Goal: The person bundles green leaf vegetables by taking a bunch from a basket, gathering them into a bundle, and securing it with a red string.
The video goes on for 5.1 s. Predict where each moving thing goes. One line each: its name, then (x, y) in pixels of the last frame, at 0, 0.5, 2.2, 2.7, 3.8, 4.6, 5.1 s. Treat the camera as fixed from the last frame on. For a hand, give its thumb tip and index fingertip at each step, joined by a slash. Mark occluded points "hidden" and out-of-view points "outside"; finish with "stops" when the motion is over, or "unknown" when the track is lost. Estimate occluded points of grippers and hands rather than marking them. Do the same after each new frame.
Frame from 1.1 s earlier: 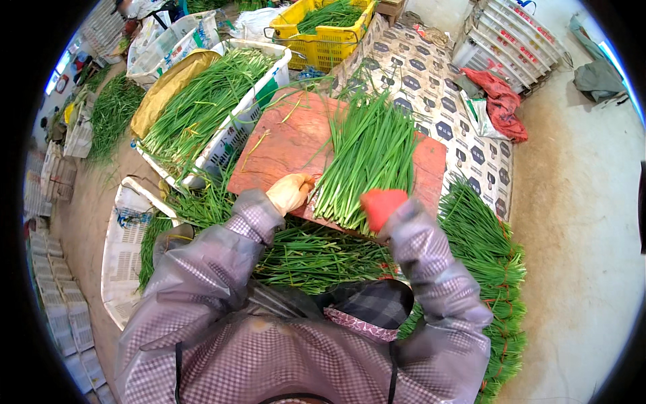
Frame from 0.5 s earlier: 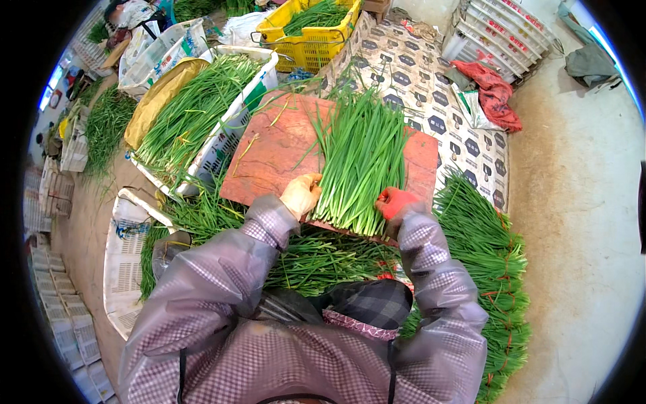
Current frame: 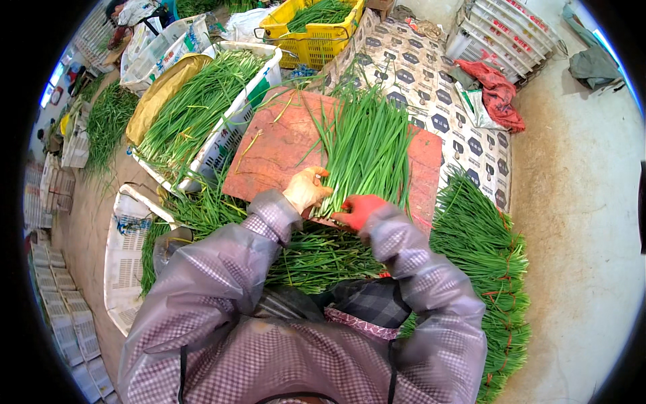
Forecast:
left hand: (332, 192)/(327, 175) (335, 193)/(326, 177) (367, 209)/(341, 156) (367, 207)/(340, 157) (364, 203)/(329, 162) (306, 173)/(307, 171) (321, 186)/(313, 188)
right hand: (342, 213)/(352, 207) (318, 255)/(321, 253) (370, 201)/(370, 204) (333, 276)/(323, 269) (368, 205)/(373, 203) (334, 171)/(326, 160) (329, 179)/(324, 171)

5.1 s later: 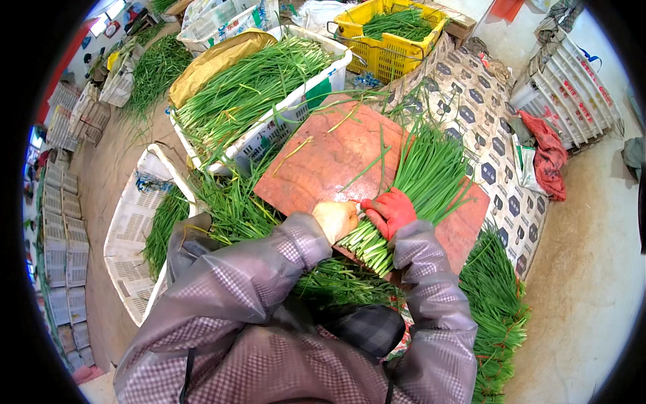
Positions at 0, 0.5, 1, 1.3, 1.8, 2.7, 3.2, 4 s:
bunch of green chives with trimmed white stems: (416, 194) (413, 191) (415, 188) (417, 178) (430, 160) stops
white slotted plastic basket: (146, 230) (146, 230) (146, 230) (146, 230) (152, 245) (164, 239) stops
left hand: (359, 216)/(350, 215) (335, 194)/(336, 195) (175, 179)/(166, 151) (130, 301)/(122, 296) (138, 307)/(135, 301) (186, 222)/(171, 203) (184, 215)/(168, 204) (181, 220)/(176, 216)
right hand: (370, 214)/(367, 204) (369, 214)/(368, 206) (375, 209)/(371, 205) (376, 204)/(373, 192) (195, 240)/(180, 225) (199, 240)/(192, 233) stops

